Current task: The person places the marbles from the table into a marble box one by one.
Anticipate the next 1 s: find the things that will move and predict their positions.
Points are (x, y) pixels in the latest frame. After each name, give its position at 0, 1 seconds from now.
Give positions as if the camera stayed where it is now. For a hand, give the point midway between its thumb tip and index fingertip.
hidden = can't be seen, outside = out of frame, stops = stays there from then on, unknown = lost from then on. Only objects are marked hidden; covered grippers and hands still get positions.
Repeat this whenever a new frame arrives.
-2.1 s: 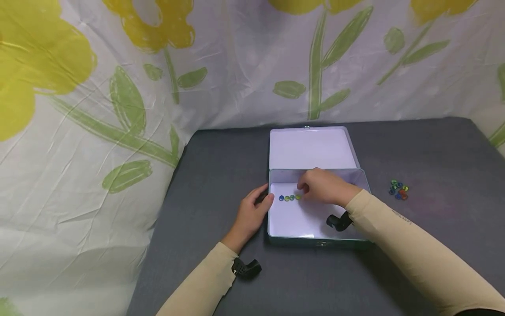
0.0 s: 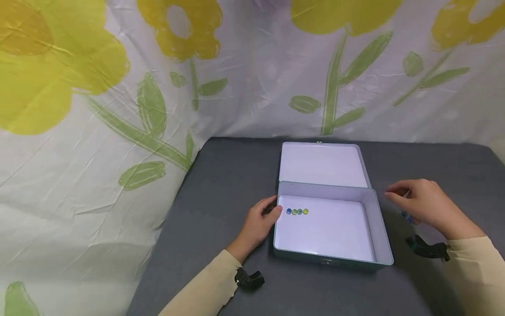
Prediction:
right hand: (379, 194) (403, 225)

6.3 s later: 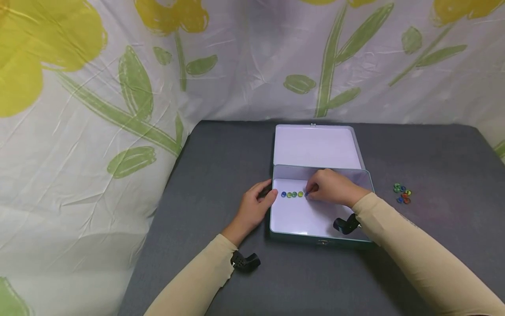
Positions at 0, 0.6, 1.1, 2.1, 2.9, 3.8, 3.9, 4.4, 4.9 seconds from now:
right hand: (303, 196) (302, 196) (305, 194) (322, 181) (353, 178) (378, 187) (381, 190) (394, 196) (397, 199)

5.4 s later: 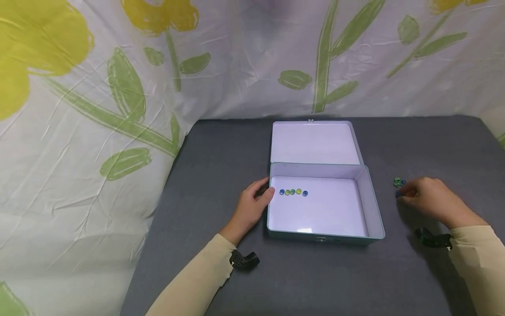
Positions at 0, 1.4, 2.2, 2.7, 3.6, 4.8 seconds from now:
blue glass marble: (398, 194) (370, 167) (339, 169) (321, 175) (312, 190) (311, 190)
right hand: (396, 196) (363, 170) (334, 172) (317, 179) (309, 191) (307, 192)

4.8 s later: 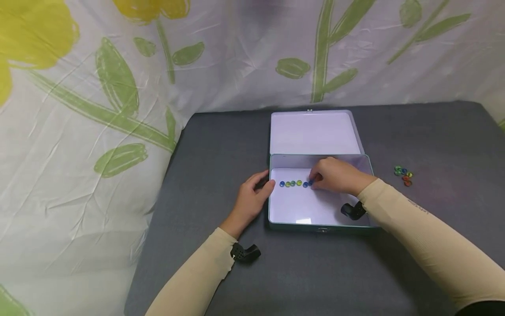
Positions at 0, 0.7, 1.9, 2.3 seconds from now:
right hand: (307, 185) (311, 176) (356, 158) (380, 155)

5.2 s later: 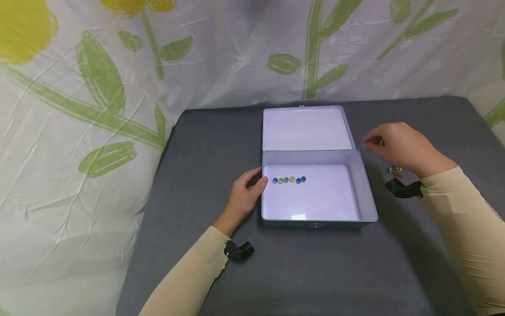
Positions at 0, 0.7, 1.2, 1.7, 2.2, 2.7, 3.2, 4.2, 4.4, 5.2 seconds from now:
green glass marble: (364, 145) (337, 146) (315, 155) (307, 166) (307, 173) stops
right hand: (359, 146) (331, 147) (311, 157) (305, 171) (304, 175) (305, 177) (305, 176) (353, 151) (362, 151) (394, 161)

